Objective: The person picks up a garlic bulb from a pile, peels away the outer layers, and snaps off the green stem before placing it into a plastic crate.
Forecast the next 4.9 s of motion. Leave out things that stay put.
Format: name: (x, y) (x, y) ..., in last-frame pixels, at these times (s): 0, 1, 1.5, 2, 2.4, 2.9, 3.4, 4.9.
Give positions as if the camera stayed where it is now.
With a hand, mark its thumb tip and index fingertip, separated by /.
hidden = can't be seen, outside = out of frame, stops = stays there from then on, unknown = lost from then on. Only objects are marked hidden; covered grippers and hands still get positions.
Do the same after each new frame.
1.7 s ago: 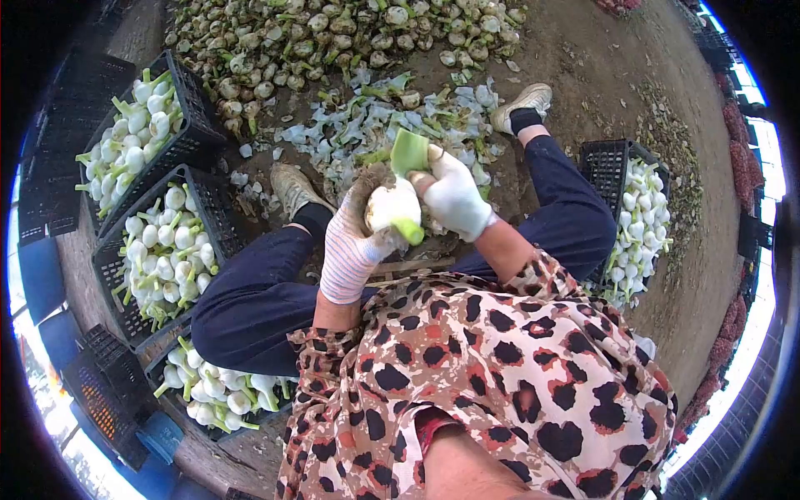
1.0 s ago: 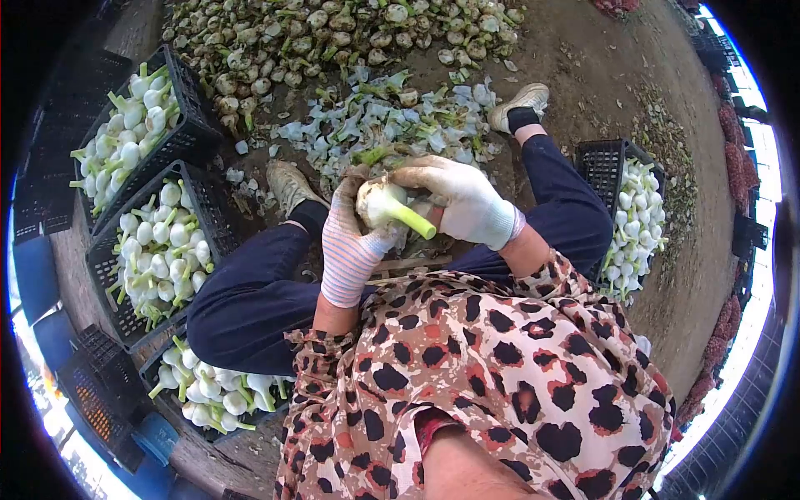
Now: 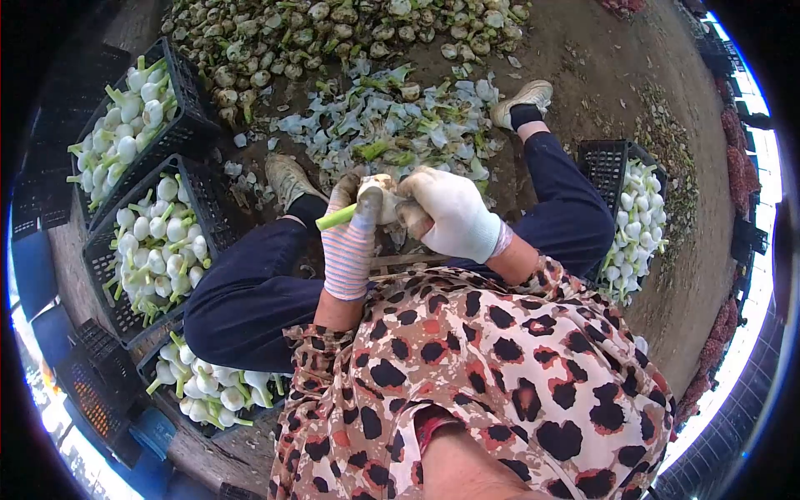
garlic bulb with green stem: (378, 200) (371, 189) (368, 156) hidden hidden hidden hidden hidden
garlic bulb with green stem: (410, 91) (410, 91) (410, 91) (396, 117) (382, 145) (360, 194) (377, 193) (401, 182)
left hand: (379, 193)/(362, 171) (363, 195)/(347, 156) (352, 177)/(321, 146) (353, 177)/(346, 165) (364, 203)/(364, 200) (376, 208)/(345, 164) (402, 213)/(369, 158) (415, 205)/(390, 161)
right hand: (412, 205)/(406, 192) (423, 167)/(418, 140) (368, 163)/(365, 139) (311, 83)/(319, 69) (418, 122)/(420, 111) (396, 167)/(369, 176) (397, 185)/(377, 164) (435, 199)/(411, 164)

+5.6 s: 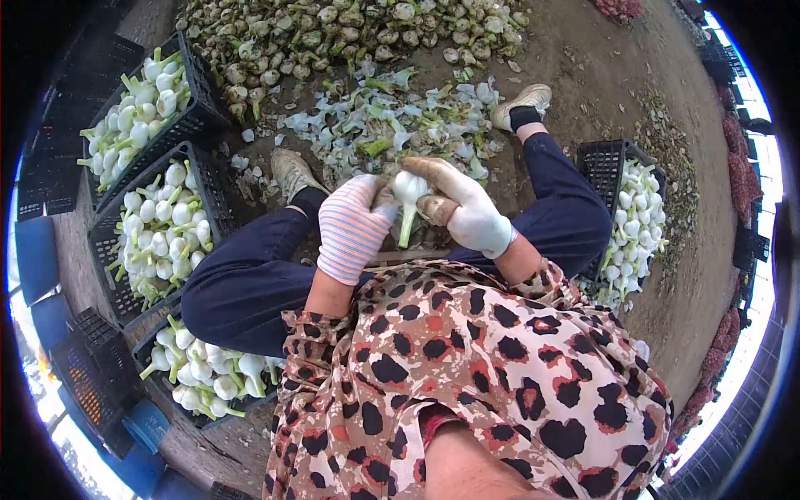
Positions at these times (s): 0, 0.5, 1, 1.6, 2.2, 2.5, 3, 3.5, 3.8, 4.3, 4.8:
garlic bulb with green stem: (409, 187) (383, 181) (370, 181) (365, 203) (377, 178) (371, 194) (374, 161) (379, 178) (367, 173) (365, 206) (359, 205)
left hand: (387, 194)/(385, 187) (362, 178)/(368, 171) (343, 167)/(364, 154) (341, 170)/(363, 179) (373, 175)/(369, 165) (293, 166)/(308, 170) (358, 173)/(347, 161) (354, 182)/(355, 180) (337, 173)/(354, 151) (342, 176)/(374, 194) (339, 174)/(369, 196)
right hand: (423, 203)/(411, 164) (392, 211)/(398, 162) (380, 191)/(374, 171) (395, 201)/(390, 191) (382, 202)/(380, 167) (381, 207)/(362, 192) (387, 179)/(379, 153) (391, 195)/(378, 168) (388, 178)/(367, 178) (372, 215)/(372, 179) (385, 194)/(374, 181)

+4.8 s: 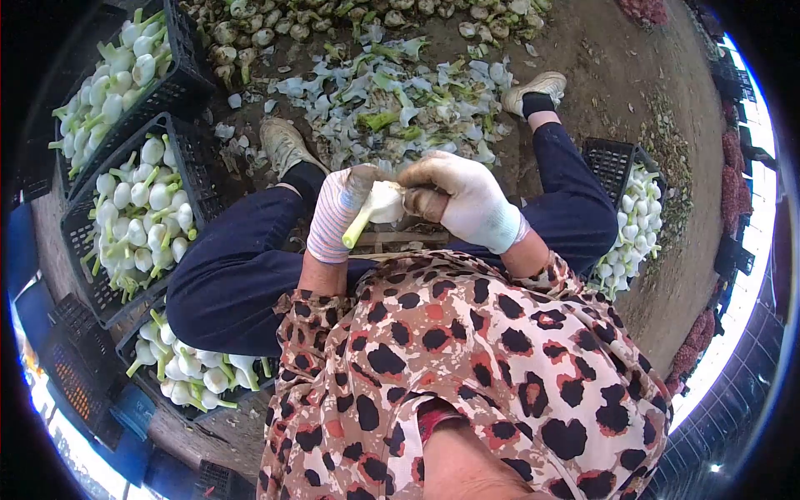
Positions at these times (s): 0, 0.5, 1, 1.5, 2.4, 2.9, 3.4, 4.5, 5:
garlic bulb with green stem: (384, 203) (253, 190) hidden hidden hidden hidden hidden hidden hidden
garlic bulb with green stem: hidden hidden hidden (343, 58) (398, 139) (412, 167) (417, 185) (430, 170) (407, 176)
left hand: (365, 166)/(390, 188) (208, 185)/(242, 168) (331, 129)/(343, 141) (337, 125)/(307, 112) (422, 169)/(370, 113) (408, 181)/(406, 142) (429, 205)/(407, 153) (415, 179)/(409, 160) (358, 165)/(368, 159)
right hand: (418, 194)/(405, 177) (426, 167)/(425, 158) (377, 65)/(379, 49) (341, 62)/(343, 63) (428, 134)/(406, 121) (442, 157)/(422, 142) (448, 169)/(450, 153) (442, 182)/(419, 151) (428, 184)/(409, 142)

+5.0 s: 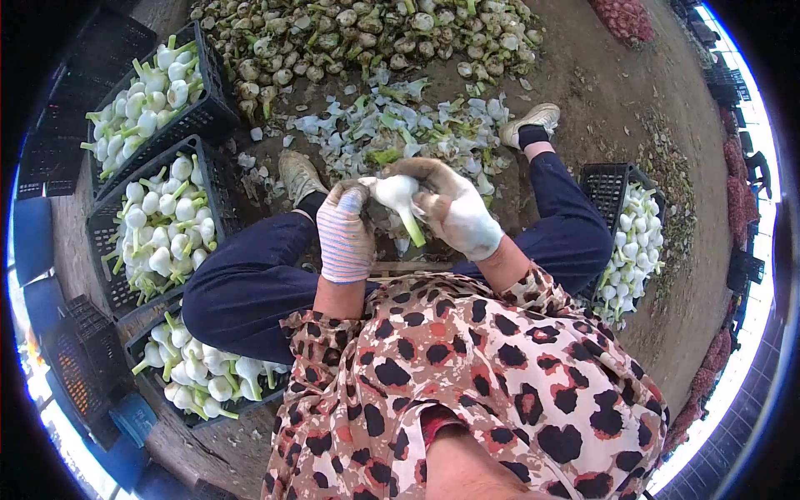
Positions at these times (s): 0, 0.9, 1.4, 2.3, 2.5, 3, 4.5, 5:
garlic bulb with green stem: (398, 192) (383, 168) (358, 170) (172, 195) hidden hidden hidden hidden
left hand: (360, 187)/(368, 182) (383, 180)/(370, 161) (327, 167)/(326, 150) (325, 187)/(332, 178) (353, 174)/(366, 183) (360, 172)/(367, 175) (421, 209)/(395, 166) (372, 179)/(402, 174)
right hand: (415, 199)/(400, 166) (398, 192)/(391, 155) (391, 181)/(360, 178) (280, 170)/(260, 167) (353, 100)/(358, 91) (396, 73)/(398, 62) (420, 181)/(404, 166) (426, 191)/(413, 172)

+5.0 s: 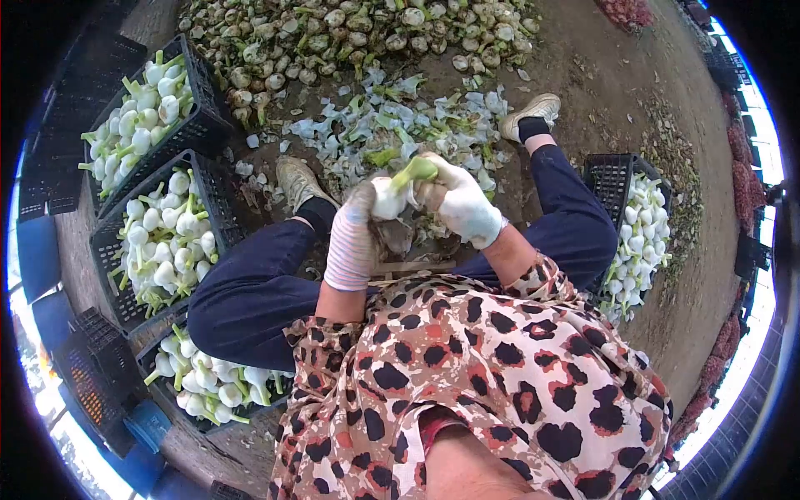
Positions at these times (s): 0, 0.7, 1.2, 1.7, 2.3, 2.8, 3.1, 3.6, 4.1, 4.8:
garlic bulb with green stem: (386, 197) (430, 224) (392, 183) (385, 192) (386, 199) (389, 198) (384, 194) (363, 192) (155, 222) hidden
left hand: (361, 186)/(393, 178) (444, 249)/(429, 183) (402, 207)/(373, 171) (399, 215)/(371, 174) (388, 206)/(380, 163) (386, 204)/(376, 160) (392, 200)/(373, 163) (341, 186)/(344, 160) (144, 247)/(149, 196) (307, 161)/(320, 162)
right hand: (417, 195)/(403, 177) (438, 180)/(435, 150) (416, 201)/(418, 179) (413, 203)/(412, 186) (416, 199)/(411, 189) (437, 169)/(430, 149) (413, 195)/(405, 179) (395, 207)/(382, 180) (387, 135)/(387, 126) (376, 90)/(386, 75)

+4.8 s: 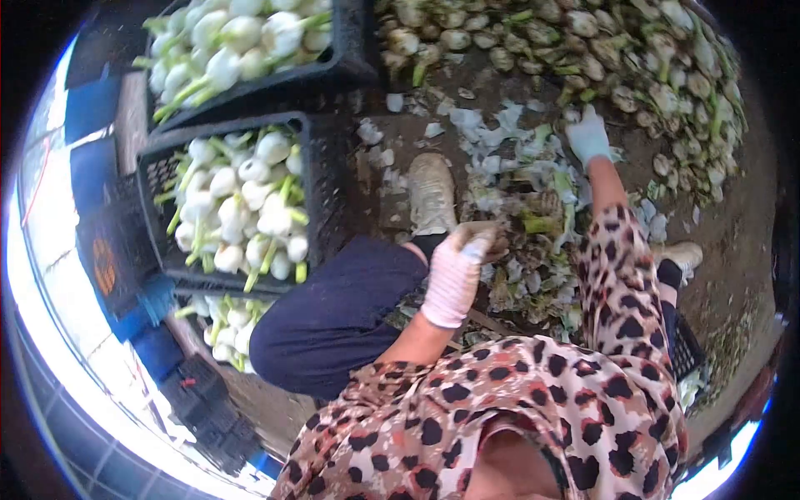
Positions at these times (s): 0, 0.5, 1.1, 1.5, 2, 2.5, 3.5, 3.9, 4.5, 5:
garlic bulb with green stem: (572, 115) (504, 247) (542, 270) (544, 285) (542, 285) (532, 292) (532, 288) (530, 315) (552, 296) (538, 283)
left hand: (480, 231)/(490, 227) (512, 263)/(508, 218) (532, 280)/(540, 246) (541, 307)/(543, 253) (540, 311)/(541, 256) (523, 300)/(540, 277) (520, 295)/(537, 256) (540, 346)/(545, 282) (528, 300)/(533, 279) (510, 268)/(518, 265)
right hand: (570, 120)/(587, 107) (533, 261)/(530, 216) (561, 283)/(550, 246) (583, 312)/(563, 289) (568, 298)/(553, 268) (555, 297)/(544, 276) (555, 301)/(564, 282) (575, 257)/(594, 230) (552, 320)/(562, 291) (551, 307)/(549, 268)

